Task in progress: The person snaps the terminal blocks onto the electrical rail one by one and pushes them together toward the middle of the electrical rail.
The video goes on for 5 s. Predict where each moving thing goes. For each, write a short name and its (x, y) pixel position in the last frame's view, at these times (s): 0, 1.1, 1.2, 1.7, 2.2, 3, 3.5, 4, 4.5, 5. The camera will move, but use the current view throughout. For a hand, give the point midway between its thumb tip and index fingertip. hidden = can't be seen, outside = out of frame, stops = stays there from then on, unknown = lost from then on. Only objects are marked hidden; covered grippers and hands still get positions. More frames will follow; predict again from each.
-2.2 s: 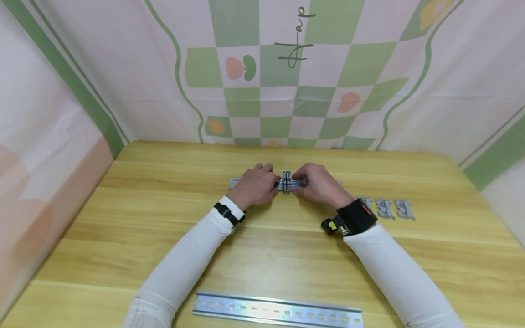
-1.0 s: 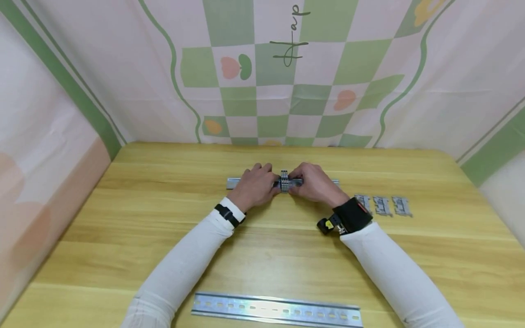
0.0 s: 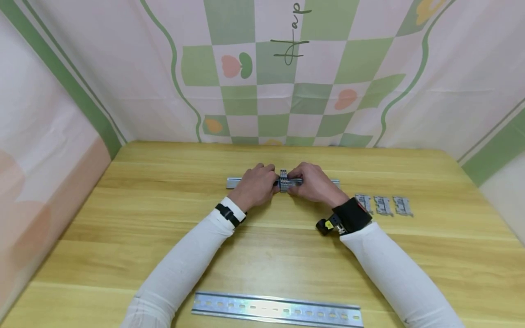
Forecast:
metal DIN rail: (283, 184) (283, 184) (282, 183) (278, 178) (274, 175) stops
metal DIN rail: (277, 310) (277, 310) (277, 310) (277, 310) (277, 310) (277, 310) (277, 312) (276, 301) (273, 268) (268, 244)
stack of gray terminal blocks: (284, 180) (283, 180) (282, 179) (277, 175) (274, 171) stops
left hand: (287, 187) (286, 186) (286, 186) (279, 182) (273, 179) (291, 215) (315, 293) (308, 304) (300, 270) (293, 246)
right hand: (299, 183) (301, 183) (305, 181) (340, 193) (359, 203) (363, 203) (364, 203) (363, 202) (365, 203) (369, 202)

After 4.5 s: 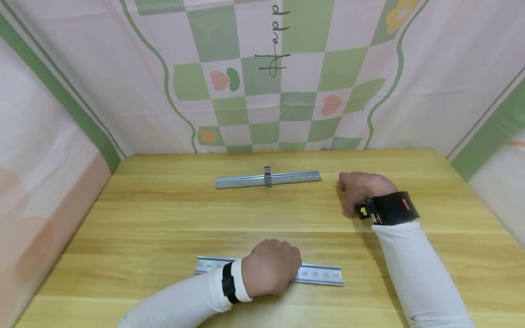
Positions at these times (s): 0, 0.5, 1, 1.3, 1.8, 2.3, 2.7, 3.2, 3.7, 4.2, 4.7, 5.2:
metal DIN rail: (269, 271) (264, 247) (265, 223) (269, 211) (270, 206) (271, 205) (274, 203) stops
left hand: (292, 270) (285, 248) (286, 224) (289, 214) (279, 208) (277, 207) stops
right hand: (355, 204) (358, 203) (357, 202) (357, 202) (356, 200) (356, 200) (356, 199) (351, 196) (347, 186) stops

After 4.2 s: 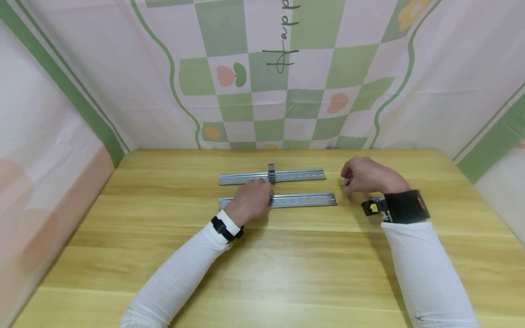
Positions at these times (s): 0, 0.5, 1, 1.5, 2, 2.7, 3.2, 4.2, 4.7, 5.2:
gray terminal block: (347, 182) (347, 182) (347, 182) (345, 180) (326, 180) (302, 177) (287, 188) (280, 196) stops
right hand: (354, 185) (355, 185) (355, 186) (353, 183) (334, 177) (312, 177) (298, 186) (290, 194) stops

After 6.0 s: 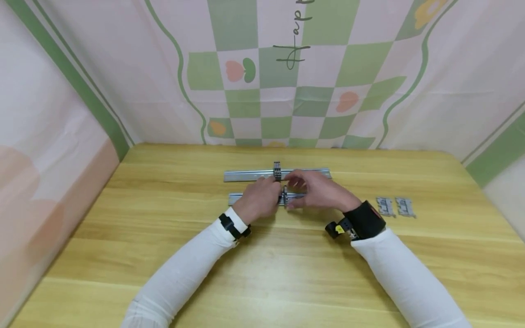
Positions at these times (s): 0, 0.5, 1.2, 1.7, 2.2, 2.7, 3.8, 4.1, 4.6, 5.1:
gray terminal block: (386, 207) (386, 207) (386, 207) (386, 207) (386, 207) (384, 205) (349, 190) (318, 188) (300, 189) (296, 191)
right hand: (298, 193) (346, 183) (379, 193) (382, 192) (381, 195) (392, 205) (357, 192) (330, 189) (310, 188) (305, 189)

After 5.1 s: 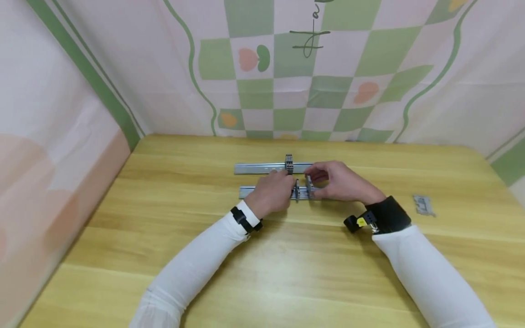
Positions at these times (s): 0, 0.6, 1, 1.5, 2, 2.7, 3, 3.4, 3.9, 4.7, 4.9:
gray terminal block: (309, 187) (308, 189) (306, 189) (307, 190) (307, 190) (300, 190) stops
right hand: (319, 185) (318, 188) (317, 189) (318, 191) (318, 192) (311, 190) (309, 190) (308, 189) (331, 184) (418, 201) (420, 205)

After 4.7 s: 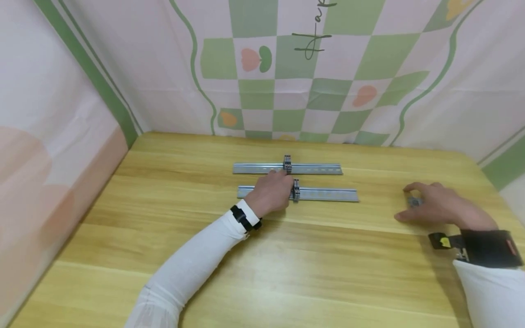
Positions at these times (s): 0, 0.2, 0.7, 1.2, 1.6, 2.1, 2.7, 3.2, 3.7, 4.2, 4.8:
gray terminal block: (417, 203) (417, 204) (422, 212) (417, 209) (414, 207) (410, 204) (407, 203) (385, 198) (353, 195) (319, 190) (313, 185)
right hand: (412, 203) (414, 206) (426, 215) unknown

